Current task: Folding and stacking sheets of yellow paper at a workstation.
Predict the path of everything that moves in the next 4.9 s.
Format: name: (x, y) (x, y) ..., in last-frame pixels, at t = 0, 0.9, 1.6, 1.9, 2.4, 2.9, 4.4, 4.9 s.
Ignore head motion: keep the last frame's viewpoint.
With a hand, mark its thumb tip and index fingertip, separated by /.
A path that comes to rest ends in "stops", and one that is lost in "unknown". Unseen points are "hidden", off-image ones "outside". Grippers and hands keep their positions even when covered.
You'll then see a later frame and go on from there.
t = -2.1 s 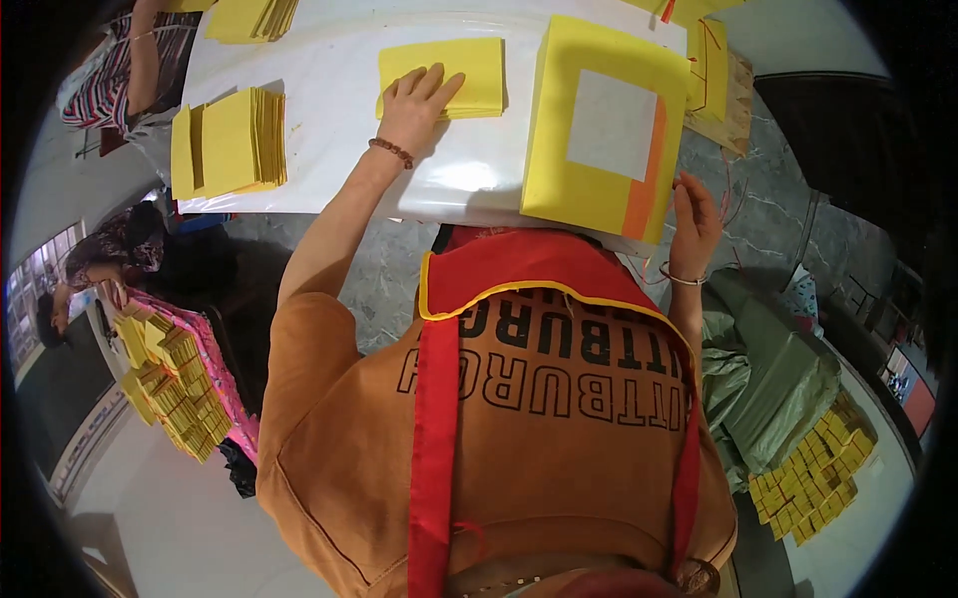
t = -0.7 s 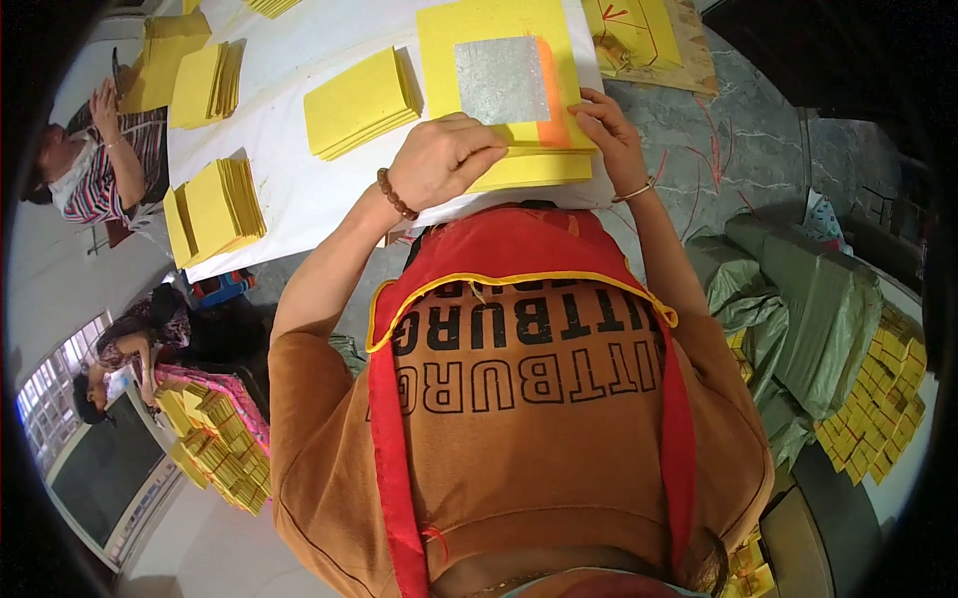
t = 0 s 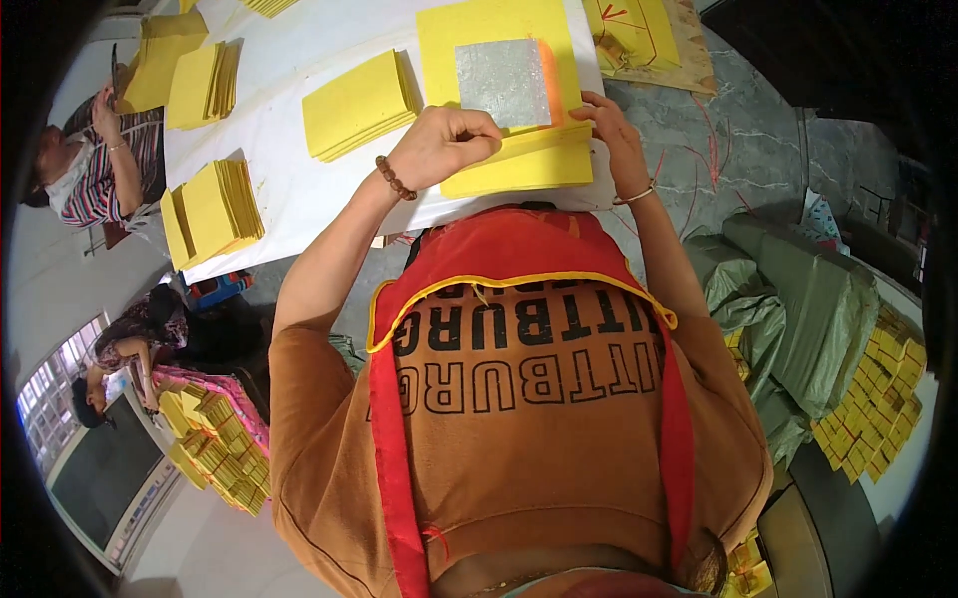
yellow paper sheet with silver foil: (501, 87) (506, 89) (507, 97) (503, 92) (500, 90) (501, 97) (351, 103) (350, 101)
left hand: (491, 145)/(494, 149) (445, 133)/(470, 110) (455, 117)/(455, 119) (454, 107)/(456, 107) (447, 99)/(422, 69) (521, 174)/(529, 112) (372, 127)/(378, 90) (379, 139)/(375, 89)
right hand: (594, 114)/(572, 114) (577, 137)/(576, 114) (571, 119)/(575, 94) (566, 112)/(576, 81) (567, 109)/(568, 86) (563, 118)/(568, 92) (605, 115)/(597, 102) (583, 126)/(580, 107)

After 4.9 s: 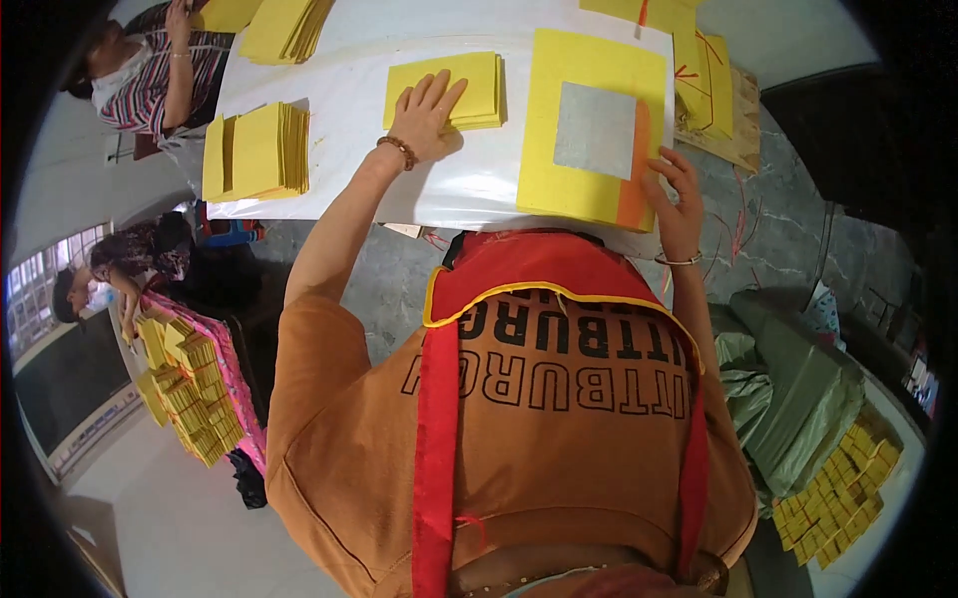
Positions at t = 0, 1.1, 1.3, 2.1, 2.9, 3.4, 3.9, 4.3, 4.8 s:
yellow paper sheet with silver foil: (594, 127) (590, 128) (591, 127) (591, 125) (592, 166) (598, 128) stops
left hand: (452, 132)/(463, 83) (578, 184)/(575, 182) (576, 181)/(572, 183) (571, 178)/(569, 180) (524, 175)/(561, 175) (545, 126)/(533, 136) (550, 119)/(542, 109) (577, 147)/(589, 103) (584, 209)/(609, 156)
right hand: (651, 179)/(653, 161) (645, 171)/(637, 162) (646, 170)/(637, 161) (660, 182)/(641, 166) (646, 209)/(644, 192) (646, 159)/(661, 132) (639, 150)/(649, 132) (638, 149)/(645, 133) (626, 197)/(641, 159)

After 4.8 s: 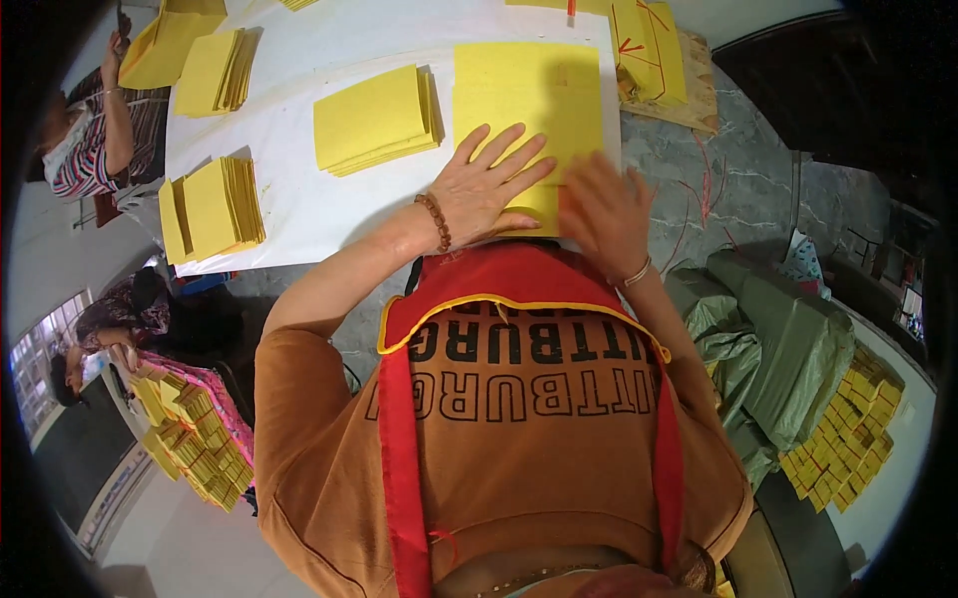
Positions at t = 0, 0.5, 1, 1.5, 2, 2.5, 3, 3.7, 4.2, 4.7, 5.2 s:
yellow paper sheet with silver foil: (528, 139) (528, 134) (364, 120) stops
yellow paper sheet with silver foil: hidden hidden (532, 133) (532, 133) (532, 133) (529, 128) (526, 128) (527, 128) (530, 130) (530, 173) (529, 135)
left hand: (532, 221)/(550, 163) (529, 164)/(555, 125) (365, 137)/(378, 104) (395, 154)/(393, 110) (461, 172)/(472, 121) (528, 216)/(530, 201) (525, 193)/(520, 189) (518, 187)/(517, 193) (481, 189)/(503, 158) (471, 212)/(488, 189) (476, 150)/(465, 155)
right hand: (574, 201)/(584, 162) (635, 180)/(617, 147) (638, 167)/(614, 146) (620, 173)/(607, 156) (608, 178)/(604, 161) (605, 172)/(596, 158) (604, 167)/(597, 154) (607, 189)/(599, 162) (593, 178)/(591, 167) (579, 221)/(574, 199) (577, 164)/(588, 129)

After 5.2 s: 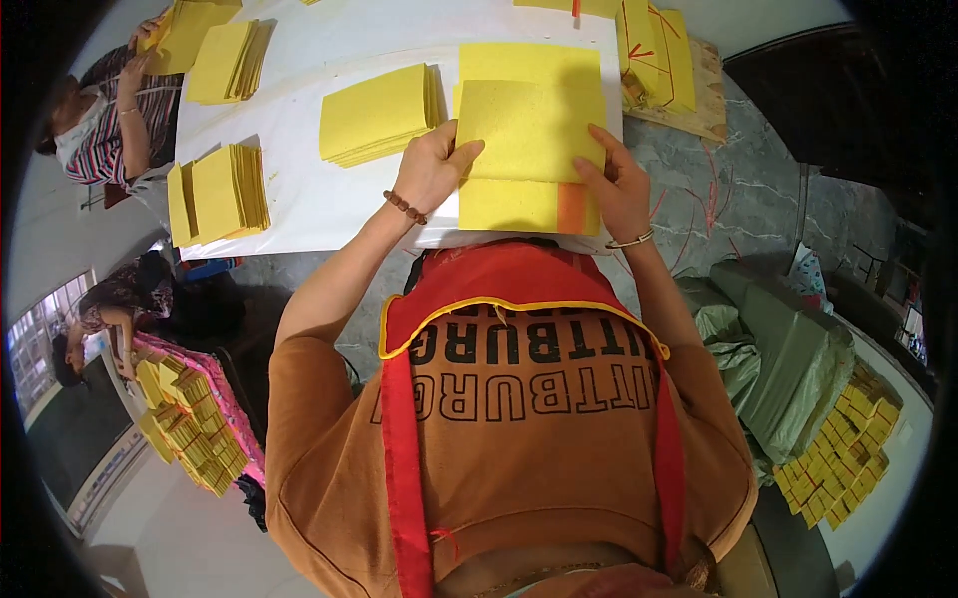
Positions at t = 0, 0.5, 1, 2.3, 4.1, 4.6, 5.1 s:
yellow paper sheet with silver foil: (531, 133) (529, 130) (526, 133) (379, 110) (371, 106) stops
left hand: (479, 145)/(468, 150) (474, 139)/(457, 107) (528, 214)/(546, 155) (379, 141)/(395, 107) (527, 188)/(525, 186) (521, 187)/(522, 188) (499, 218)/(526, 169)
right hand: (577, 163)/(590, 129) (580, 148)/(590, 121) (579, 162)/(591, 134) (642, 162)/(621, 145) (606, 168)/(596, 153) (621, 171)/(598, 157) (587, 184)/(591, 168)

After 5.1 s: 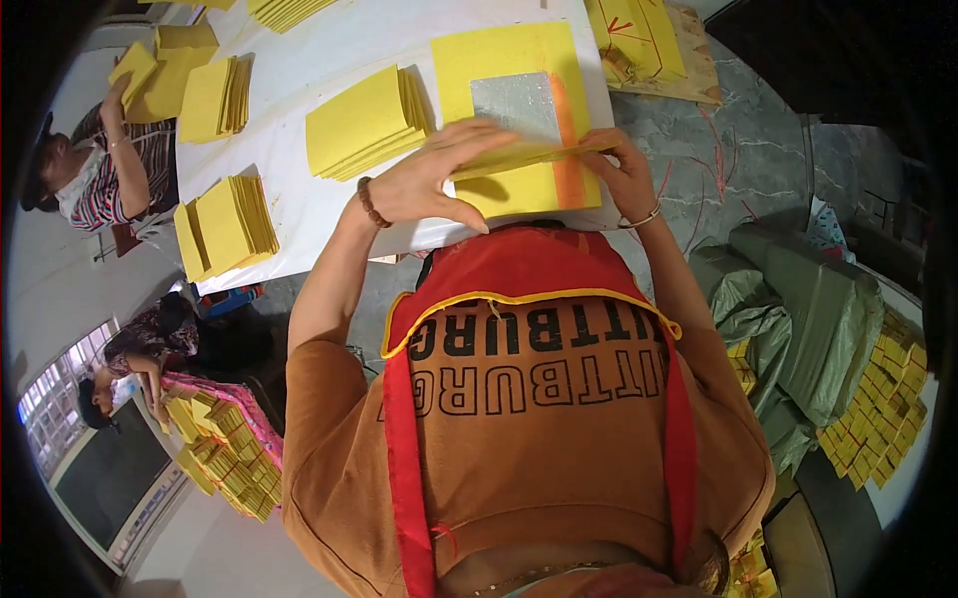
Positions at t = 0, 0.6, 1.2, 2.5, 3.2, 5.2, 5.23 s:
yellow paper sheet with silver foil: (515, 112) (524, 155) (519, 120) (513, 117) (371, 125) (359, 117) (359, 117)
left hand: (495, 205)/(513, 151) (473, 187)/(479, 171) (472, 133)/(454, 103) (526, 154)/(544, 117) (384, 158)/(390, 119) (533, 211)/(557, 188) (534, 212)/(557, 187)
right hand: (581, 158)/(583, 142) (576, 185)/(573, 164) (571, 143)/(581, 106) (628, 134)/(611, 104) (614, 147)/(606, 131) (603, 160)/(582, 156) (604, 159)/(582, 156)

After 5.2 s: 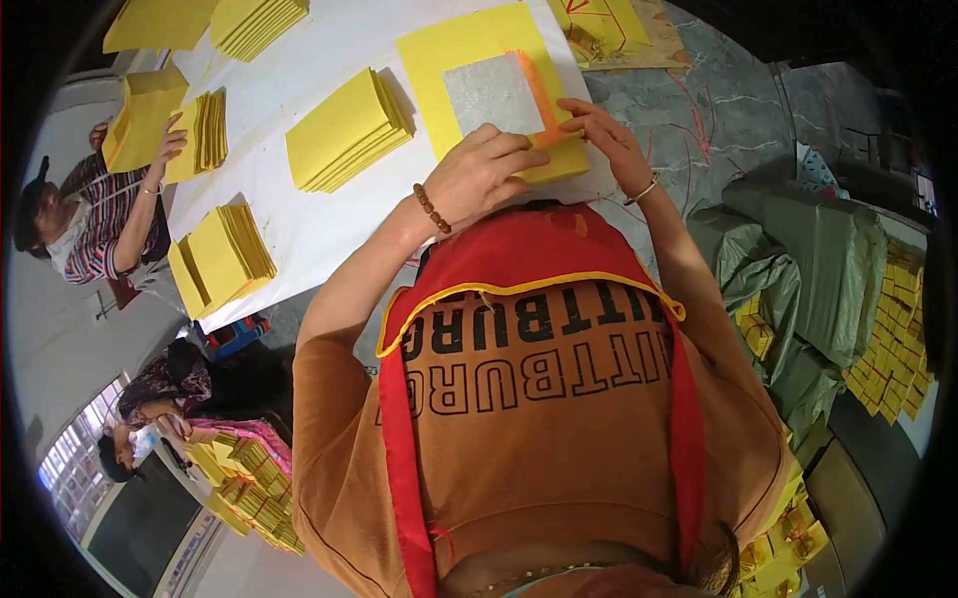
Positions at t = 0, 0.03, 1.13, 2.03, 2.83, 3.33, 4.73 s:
yellow paper sheet with silver foil: (493, 97) (493, 97) (503, 123) (493, 91) (493, 96) (498, 91) (341, 125)
left hand: (524, 187)/(544, 160) (526, 187)/(544, 159) (440, 167)/(471, 145) (443, 99)/(429, 112) (520, 153)/(517, 100) (517, 123)/(514, 84) (360, 169)/(357, 111)
right hand: (584, 127)/(563, 127) (585, 126)/(562, 127) (574, 145)/(564, 129) (549, 96)/(549, 79) (543, 145)/(541, 104) (576, 115)/(556, 93) (577, 117)/(568, 100)

